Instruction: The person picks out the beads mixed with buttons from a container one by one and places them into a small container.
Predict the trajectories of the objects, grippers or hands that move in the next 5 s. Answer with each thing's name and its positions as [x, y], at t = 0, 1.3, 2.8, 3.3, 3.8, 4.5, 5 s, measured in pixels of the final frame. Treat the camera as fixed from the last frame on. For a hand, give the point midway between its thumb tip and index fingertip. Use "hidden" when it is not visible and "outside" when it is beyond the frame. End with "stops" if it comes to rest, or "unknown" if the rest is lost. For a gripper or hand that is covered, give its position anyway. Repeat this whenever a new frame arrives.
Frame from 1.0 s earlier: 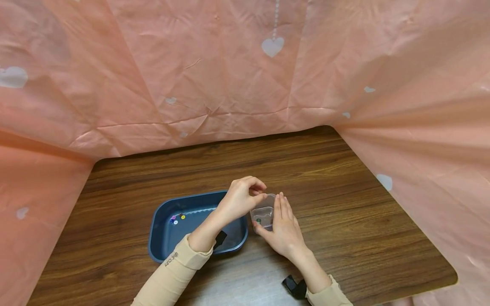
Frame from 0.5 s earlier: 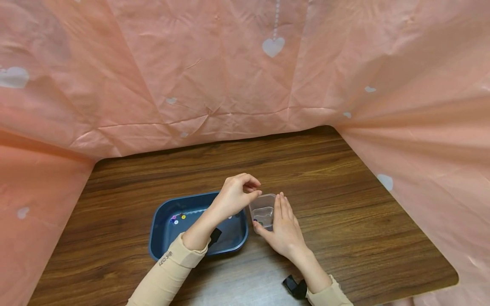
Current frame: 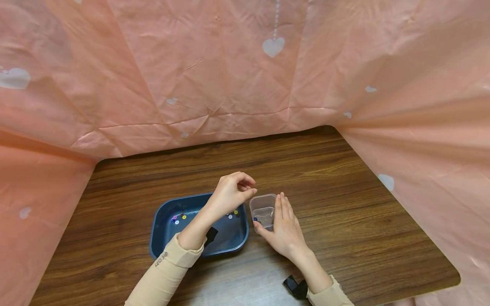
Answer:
left hand: [260, 188] [237, 186] [225, 199] [222, 206] [224, 208] [226, 212] [228, 214]

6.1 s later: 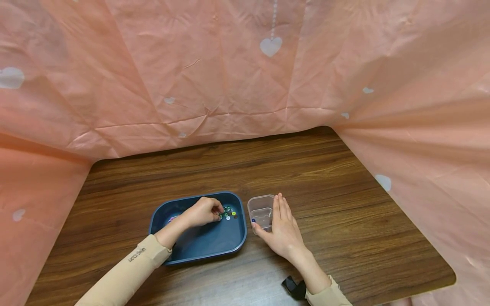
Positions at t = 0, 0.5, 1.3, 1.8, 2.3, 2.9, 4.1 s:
green glass bead: [221, 215] [222, 215] [223, 208] [228, 204] [233, 202] [243, 200] [254, 199]
left hand: [226, 216] [226, 216] [227, 209] [233, 205] [239, 203] [249, 201] [259, 200]

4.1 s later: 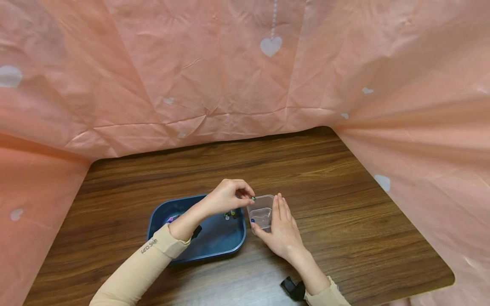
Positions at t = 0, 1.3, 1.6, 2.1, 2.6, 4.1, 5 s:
green glass bead: [253, 199] [259, 213] hidden hidden hidden hidden hidden
left hand: [258, 201] [266, 197] [266, 197] [263, 197] [260, 197] [249, 198] [236, 203]

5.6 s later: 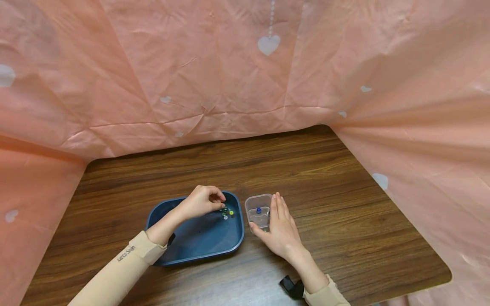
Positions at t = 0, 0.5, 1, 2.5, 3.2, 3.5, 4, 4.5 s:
left hand: [230, 204] [225, 205] [221, 207] [223, 212] stops

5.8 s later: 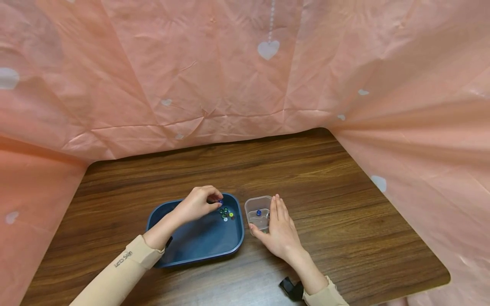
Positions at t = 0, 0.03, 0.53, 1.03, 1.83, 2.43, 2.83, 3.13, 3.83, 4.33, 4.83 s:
blue glass bead: [221, 201] [222, 201] [228, 199] [236, 197] [241, 196] [246, 196] [253, 197] [257, 197] [262, 216] hidden hidden
left hand: [226, 202] [227, 202] [234, 200] [241, 198] [247, 197] [253, 198] [259, 198] [263, 198] [264, 198] [260, 200] [254, 201]

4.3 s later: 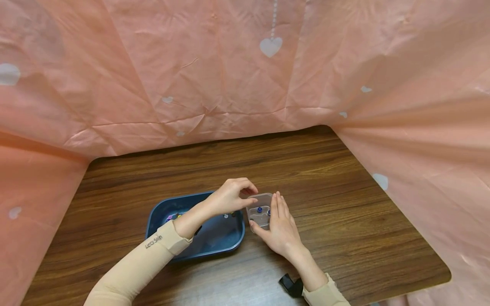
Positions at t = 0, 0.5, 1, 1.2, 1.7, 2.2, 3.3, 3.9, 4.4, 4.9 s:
left hand: [262, 198] [255, 199] [249, 200] [248, 199] [241, 200] [236, 200] [232, 206] [232, 209] stops

